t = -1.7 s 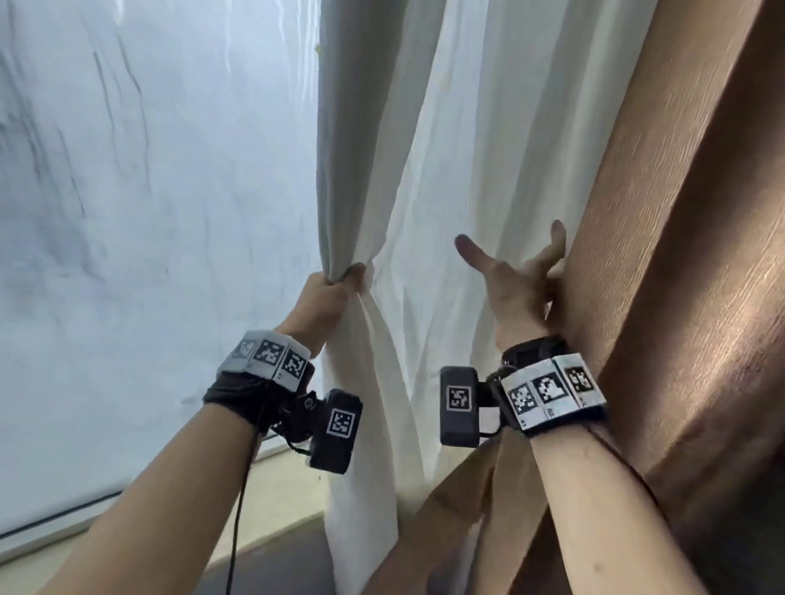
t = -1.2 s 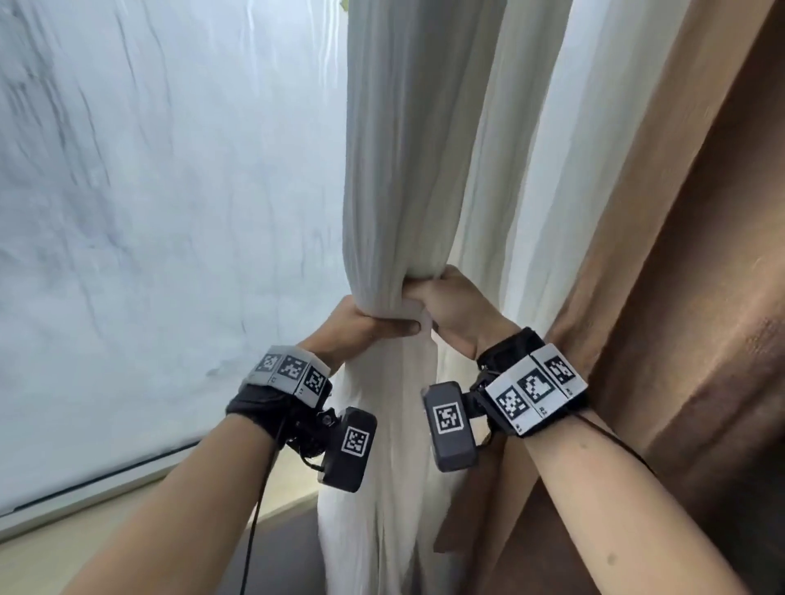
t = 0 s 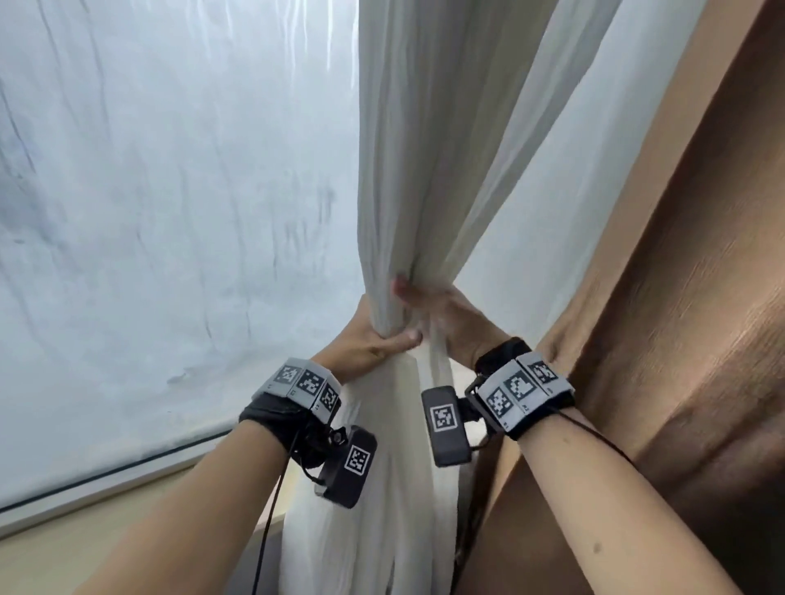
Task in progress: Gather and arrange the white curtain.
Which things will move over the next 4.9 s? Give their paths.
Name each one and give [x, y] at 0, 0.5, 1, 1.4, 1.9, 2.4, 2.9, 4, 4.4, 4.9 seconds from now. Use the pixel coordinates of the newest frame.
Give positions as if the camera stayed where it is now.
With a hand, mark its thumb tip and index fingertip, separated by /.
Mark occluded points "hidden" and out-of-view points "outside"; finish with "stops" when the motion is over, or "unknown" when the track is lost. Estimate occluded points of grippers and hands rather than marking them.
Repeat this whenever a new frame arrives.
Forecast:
white sheer curtain: [405, 252] [415, 279] [441, 278] [415, 277] [426, 263] [452, 286] [457, 299] [462, 296] [476, 315] [509, 343]
brown curtain: [669, 307] [669, 307] [669, 307] [669, 307] [669, 307] [669, 307] [741, 278] [756, 354] [757, 399] outside
left hand: [428, 322]/[408, 293] [430, 341]/[423, 327] [434, 363]/[434, 339] [426, 367]/[428, 333] [420, 361]/[423, 335] [450, 363]/[455, 337] [457, 362]/[453, 332] [466, 358]/[464, 330] [471, 378]/[470, 351] [493, 425]/[502, 390]
right hand: [385, 282]/[386, 280] [463, 261]/[556, 265] [384, 293]/[433, 284] [377, 297]/[388, 293] [394, 282]/[478, 268] [425, 313]/[447, 298] [583, 298]/[720, 300] [632, 369]/[708, 345] [654, 422]/[647, 411] [723, 494]/[720, 468]

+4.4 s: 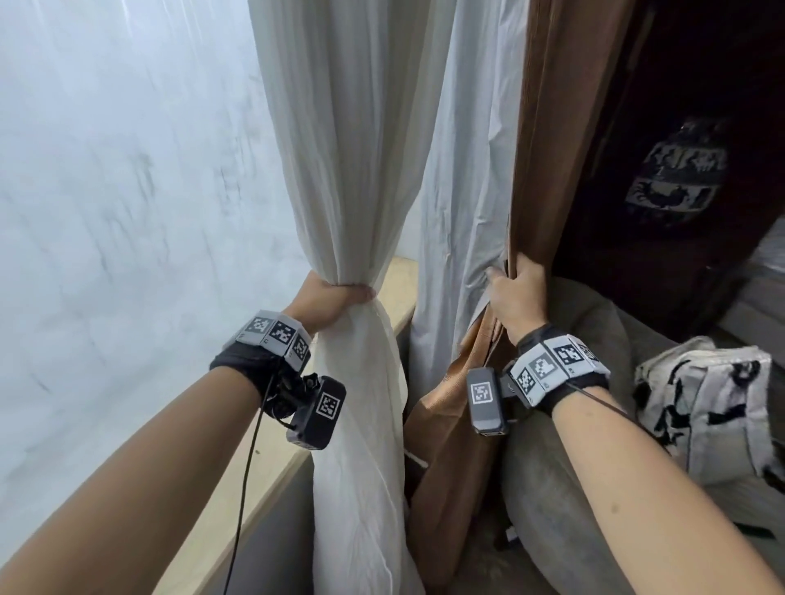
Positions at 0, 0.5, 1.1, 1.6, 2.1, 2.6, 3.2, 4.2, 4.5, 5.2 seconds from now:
white sheer curtain: [350, 245] [387, 257] [468, 228] [443, 226] [444, 234] [453, 224] [463, 223] [394, 216] [406, 223] [419, 223]
brown curtain: [536, 227] [572, 239] [553, 220] [535, 222] [549, 226] [549, 205] [545, 200] [525, 191] [512, 198] [528, 200]
left hand: [374, 295]/[361, 276] [407, 318]/[401, 292] [509, 282]/[507, 278] [491, 249]/[457, 234] [484, 246]/[454, 233] [473, 279]/[484, 271] [511, 267]/[504, 256] [440, 250]/[432, 242] [451, 260]/[451, 250] [473, 258]/[453, 238]
right hand: [493, 268]/[486, 263] [539, 285]/[532, 274] [489, 292]/[487, 306] [497, 317]/[489, 306] [497, 292]/[490, 290] [507, 240]/[545, 203] [476, 242]/[469, 242] [475, 216]/[472, 216] [463, 236]/[447, 226] [462, 252]/[443, 246]

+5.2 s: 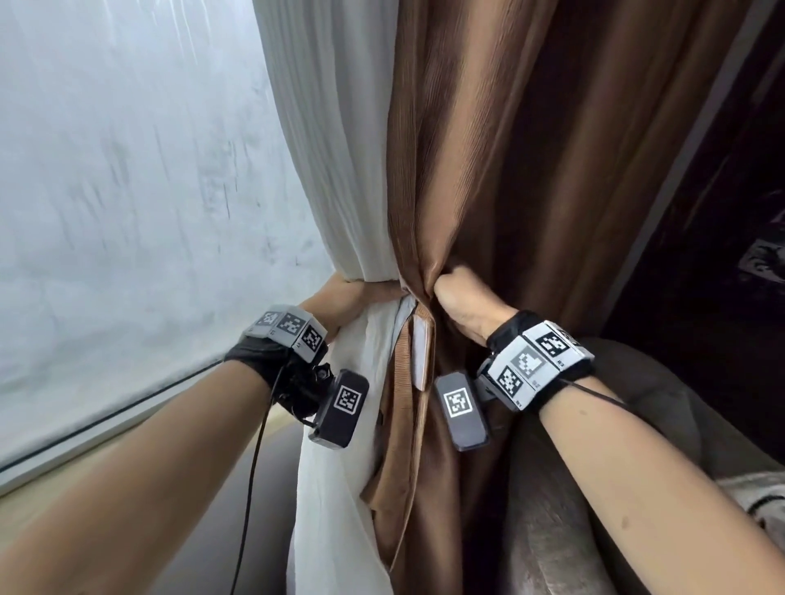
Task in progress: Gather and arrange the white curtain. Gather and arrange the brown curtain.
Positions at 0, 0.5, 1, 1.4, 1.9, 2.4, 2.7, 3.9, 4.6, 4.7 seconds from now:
white sheer curtain: [362, 245] [364, 239] [377, 231] [332, 168] [245, 137] [264, 131] [290, 145] [360, 153] [364, 154] [368, 157]
brown curtain: [497, 239] [497, 240] [498, 231] [471, 230] [422, 205] [396, 197] [430, 198] [506, 211] [482, 215] [487, 217]
left hand: [413, 294]/[408, 269] [398, 271]/[397, 268] [406, 299]/[403, 273] [418, 230]/[344, 209] [339, 239]/[324, 231] [334, 250]/[330, 238] [354, 236]/[348, 218] [429, 239]/[399, 215] [438, 253]/[418, 229] [447, 250]/[419, 223]
right hand: [421, 286]/[405, 277] [372, 273]/[395, 254] [375, 261]/[401, 271] [357, 265]/[365, 251] [399, 222]/[423, 234] [375, 227]/[368, 227] [392, 225]/[393, 232] [505, 223]/[570, 210] [465, 246]/[445, 236] [461, 261]/[444, 254]

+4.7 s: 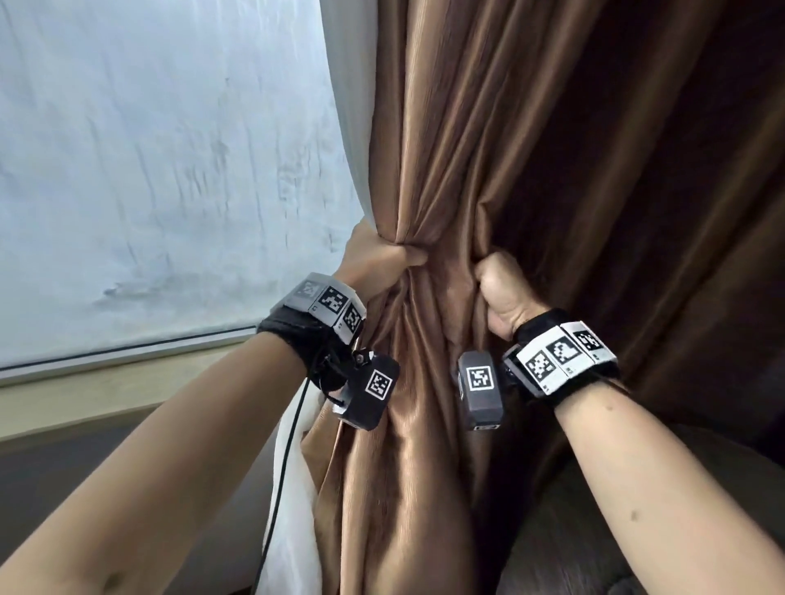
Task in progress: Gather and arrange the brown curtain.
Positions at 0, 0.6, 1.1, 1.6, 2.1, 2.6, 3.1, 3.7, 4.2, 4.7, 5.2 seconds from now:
white sheer curtain: [357, 159] [338, 157] [289, 139] [312, 145] [342, 154] [313, 148] [304, 145] [314, 147] [339, 151] [303, 148] [309, 139]
brown curtain: [491, 233] [490, 236] [427, 208] [457, 209] [472, 217] [464, 220] [459, 221] [460, 216] [465, 229] [461, 224] [454, 222]
left hand: [425, 258]/[415, 229] [398, 238]/[365, 211] [370, 258]/[370, 235] [379, 238]/[374, 215] [412, 260]/[389, 215] [382, 238]/[351, 200] [372, 252]/[364, 222] [383, 252]/[373, 217] [426, 248]/[398, 228] [383, 235]/[363, 206] [381, 253]/[378, 223]
right hand: [460, 276]/[438, 265] [410, 299]/[393, 266] [414, 228]/[398, 247] [437, 221]/[443, 228] [416, 255]/[412, 255] [468, 231]/[519, 245] [445, 263]/[460, 259] [423, 248]/[401, 251] [359, 288]/[368, 269] [484, 242]/[560, 274] [403, 257]/[419, 252]

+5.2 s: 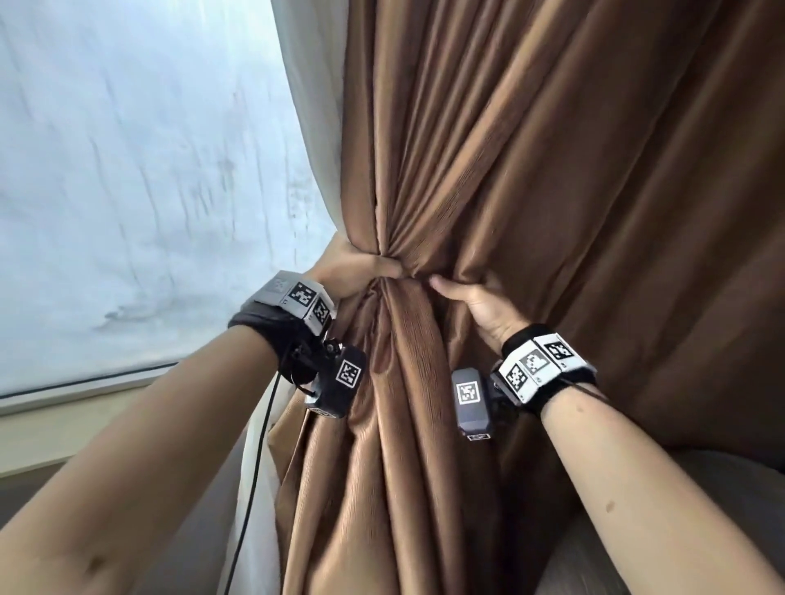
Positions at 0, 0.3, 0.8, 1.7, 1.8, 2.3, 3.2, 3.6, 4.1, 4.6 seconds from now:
white sheer curtain: [325, 159] [326, 163] [370, 174] [370, 172] [351, 170] [326, 171] [383, 181] [393, 186] [378, 168] [355, 160]
brown curtain: [478, 245] [480, 241] [494, 256] [513, 252] [502, 248] [474, 241] [505, 244] [514, 256] [533, 256] [512, 250]
left hand: [401, 278]/[397, 246] [403, 267]/[391, 243] [456, 279]/[435, 254] [444, 277]/[432, 258] [430, 271]/[418, 241] [417, 282]/[411, 237] [458, 257]/[439, 236] [493, 269]/[431, 251] [449, 256]/[402, 241] [432, 273]/[408, 225]
right hand: [424, 282]/[439, 275] [450, 279]/[444, 265] [397, 310]/[390, 297] [428, 321]/[430, 304] [451, 298]/[447, 285] [453, 269]/[458, 267] [390, 301]/[406, 262] [413, 288]/[417, 266] [436, 319]/[427, 289] [518, 274]/[508, 286]

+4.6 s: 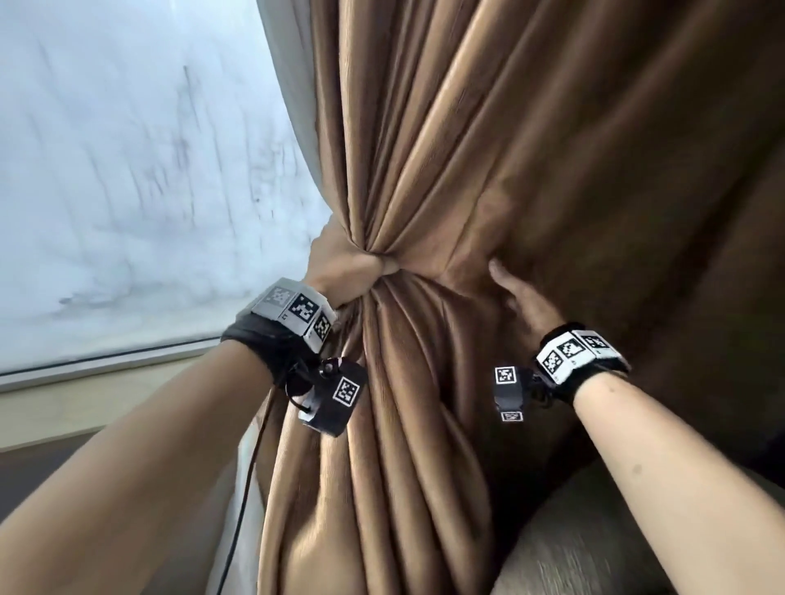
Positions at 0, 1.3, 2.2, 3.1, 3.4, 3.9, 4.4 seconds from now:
white sheer curtain: [307, 141] [339, 146] [315, 139] [320, 141] [327, 145] [344, 139] [328, 140]
brown curtain: [472, 239] [492, 239] [474, 231] stops
left hand: [390, 262]/[367, 211] [419, 252]/[364, 227] [395, 254]/[351, 219] [401, 256]/[356, 212] [409, 261]/[365, 213] [457, 264]/[380, 220] [411, 250]/[361, 217]
right hand: [481, 264]/[473, 277] [441, 315]/[414, 274] [503, 251]/[519, 274] [457, 253]/[451, 246] [425, 260]/[426, 265] [405, 311]/[393, 293] [480, 275]/[474, 267]

